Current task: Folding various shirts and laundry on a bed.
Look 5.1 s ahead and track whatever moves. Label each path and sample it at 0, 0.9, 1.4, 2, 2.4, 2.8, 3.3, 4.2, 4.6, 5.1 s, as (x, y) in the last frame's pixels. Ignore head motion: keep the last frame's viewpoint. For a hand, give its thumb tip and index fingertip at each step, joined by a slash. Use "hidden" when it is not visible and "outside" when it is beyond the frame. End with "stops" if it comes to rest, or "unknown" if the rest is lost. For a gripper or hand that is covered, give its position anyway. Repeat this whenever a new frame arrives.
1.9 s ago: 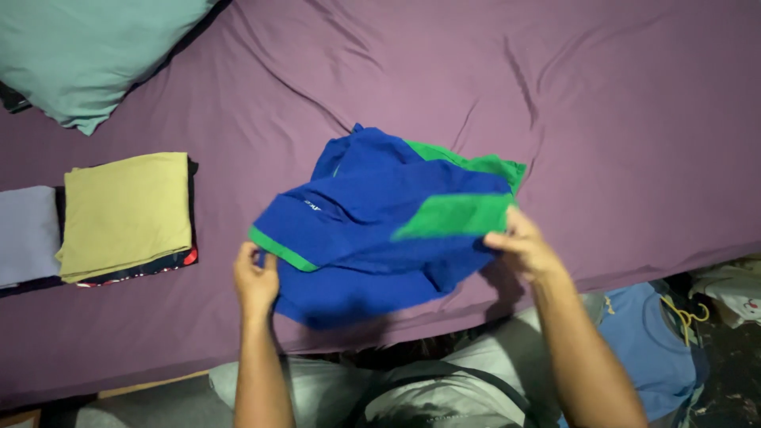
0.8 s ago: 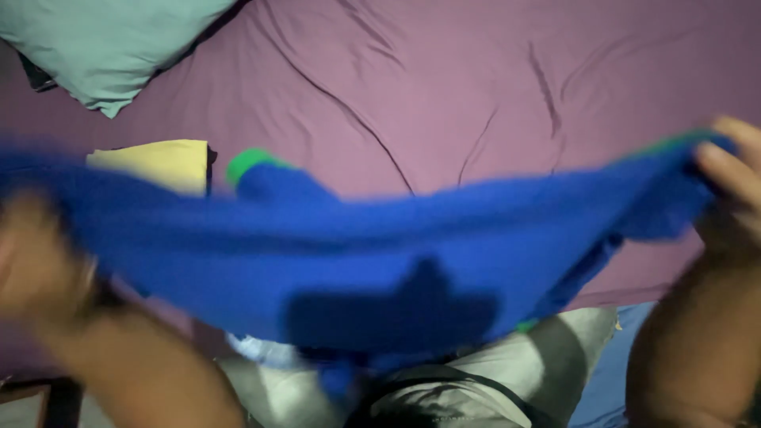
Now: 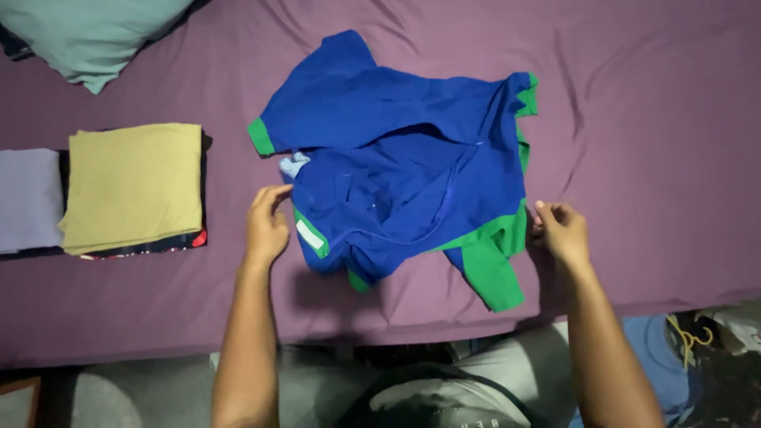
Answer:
blue and green polo shirt: (398, 172) (410, 176) (411, 176) (403, 183) (404, 184) (400, 185) (399, 185) (393, 181) (397, 187) (391, 188)
left hand: (278, 210)/(290, 185) (288, 252)/(282, 246) (346, 243)/(328, 233) (240, 224)/(233, 220) (285, 224)/(273, 245) (250, 191)/(252, 205) (282, 210)/(278, 200) (281, 191)/(277, 189) (281, 201)/(271, 204) (269, 147)/(254, 147)
right hand: (539, 202)/(540, 207) (572, 197)/(561, 199) (532, 228)/(533, 227) (529, 228)/(526, 229) (528, 242)/(525, 229) (495, 253)/(501, 238) (527, 211)/(518, 207) (521, 189)/(519, 190) (539, 183)/(550, 179) (502, 147)/(519, 153)

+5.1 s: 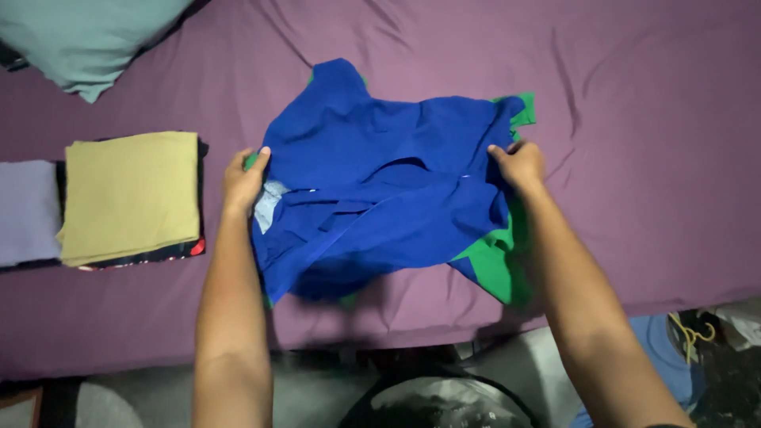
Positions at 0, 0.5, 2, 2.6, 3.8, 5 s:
blue and green polo shirt: (386, 188) (425, 185) (433, 185) (430, 186) (409, 182) (410, 184)
left hand: (262, 149)/(247, 149) (276, 128)/(293, 138) (311, 173)/(304, 131) (321, 222)/(322, 213) (404, 199)/(400, 192) (505, 187)/(494, 179)
right hand: (497, 145)/(515, 151) (595, 112)/(592, 122) (372, 118)/(365, 113) (398, 110)/(394, 99) (542, 165)/(565, 165) (541, 169)/(519, 169)

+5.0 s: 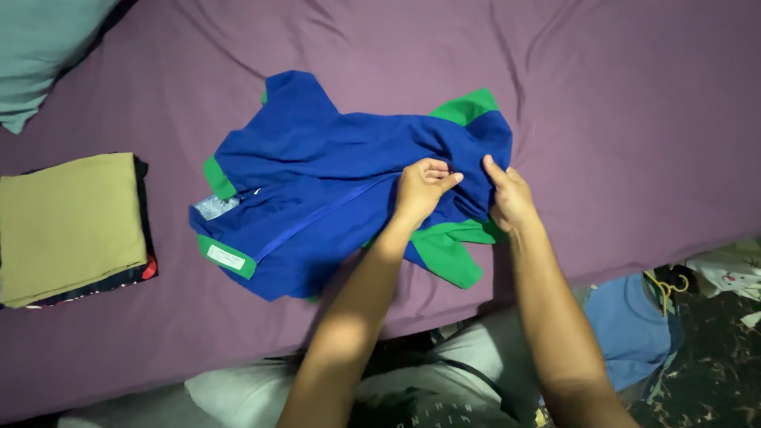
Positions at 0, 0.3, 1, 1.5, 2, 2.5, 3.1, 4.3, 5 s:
blue and green polo shirt: (363, 184) (360, 185) (368, 185) (382, 182) (381, 183) (381, 181) (326, 131) (324, 142) (321, 173)
left hand: (459, 175)/(448, 168) (452, 176)/(446, 171) (400, 163)/(397, 158) (317, 180)/(312, 177) (236, 194)/(227, 190) (249, 174)/(243, 185) (96, 76)/(103, 77) (216, 204)/(193, 190) (195, 271)/(184, 280)
right hand: (488, 155)/(468, 157) (465, 172)/(463, 168) (492, 154)/(513, 173) (518, 148)/(526, 160) (516, 148)/(520, 152) (540, 130)/(512, 145) (494, 60)/(516, 23) (474, 189)/(469, 176) (464, 218)/(472, 214)

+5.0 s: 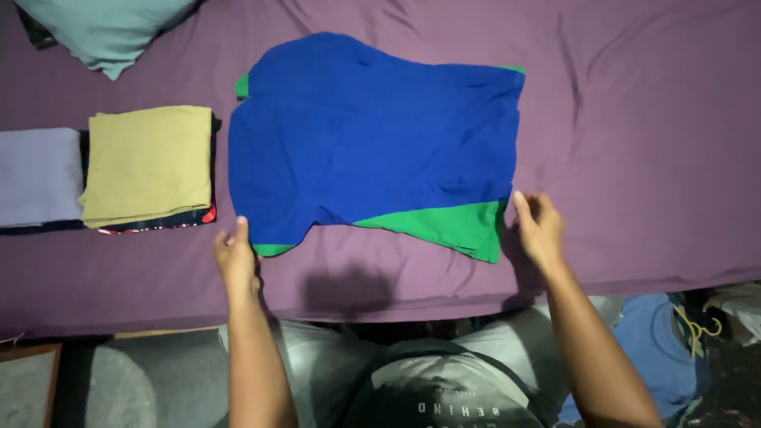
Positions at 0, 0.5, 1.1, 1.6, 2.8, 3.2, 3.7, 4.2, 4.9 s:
blue and green polo shirt: (375, 145) (370, 148) (377, 181) (381, 180) outside (397, 96) (399, 128) stops
left hand: (244, 220)/(232, 229) (239, 205)/(241, 198) (271, 280)/(250, 285) (238, 156)/(222, 162) outside (255, 185)/(257, 177) (260, 209)/(253, 191) (296, 171)/(288, 160) (302, 219)/(303, 207)
right hand: (505, 204)/(511, 204) (491, 174)/(488, 172) (512, 209)/(515, 195) (528, 118)/(537, 126) outside (540, 191)/(528, 179) (561, 220)/(549, 202) (519, 167)/(530, 170) (529, 163)/(533, 173)

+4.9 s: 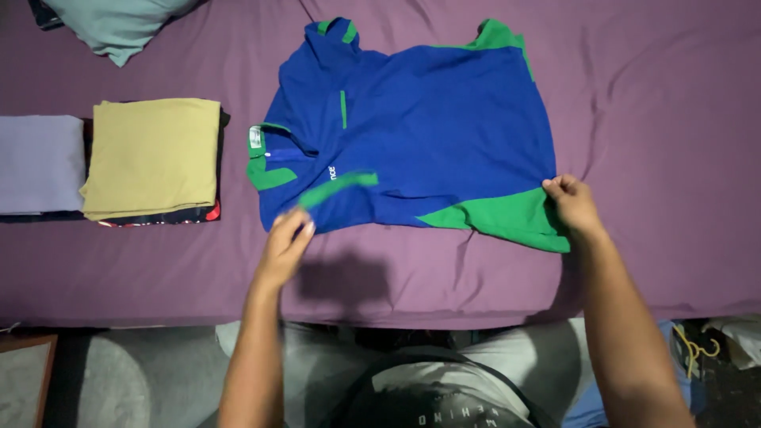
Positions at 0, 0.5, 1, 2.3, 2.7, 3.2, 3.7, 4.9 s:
blue and green polo shirt: (410, 137) (405, 150) (405, 157) (406, 156) (409, 156) (408, 157) (407, 162) (420, 152)
left hand: (311, 229)/(312, 217) (275, 249)/(275, 258) (260, 219)/(254, 221) (301, 119)/(293, 137) (278, 114)/(288, 116) (274, 120)/(266, 120) (255, 93)/(245, 95) (307, 35)/(288, 23)
right hand: (545, 181)/(548, 192) (567, 188)/(569, 190) (556, 239)/(562, 240) (545, 226)/(560, 243) (547, 226)/(562, 243) (550, 228)/(565, 244) (551, 86)/(553, 95) (545, 28)/(557, 33)

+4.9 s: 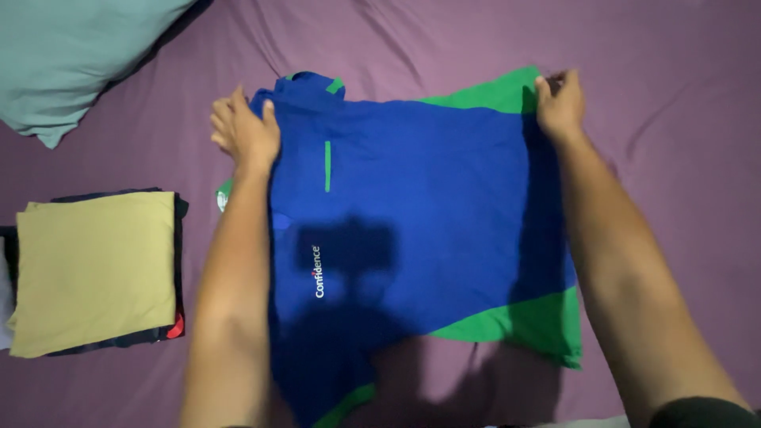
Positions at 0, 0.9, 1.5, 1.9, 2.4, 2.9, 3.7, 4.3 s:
blue and green polo shirt: (410, 224) (398, 217) (398, 237) stops
left hand: (270, 104)/(247, 91) (272, 332)/(262, 338) (261, 356)/(257, 384) (256, 260)/(247, 239) (236, 256)/(228, 249) (353, 308)/(339, 272) (239, 318)/(238, 330) (237, 307)/(219, 315)
right hand: (543, 77)/(556, 81) (560, 276)/(571, 284) (559, 301)/(570, 307) (559, 300)/(569, 305) (558, 298)/(568, 303) (555, 299)/(566, 309) (563, 300)/(566, 324) (562, 300)/(564, 320)

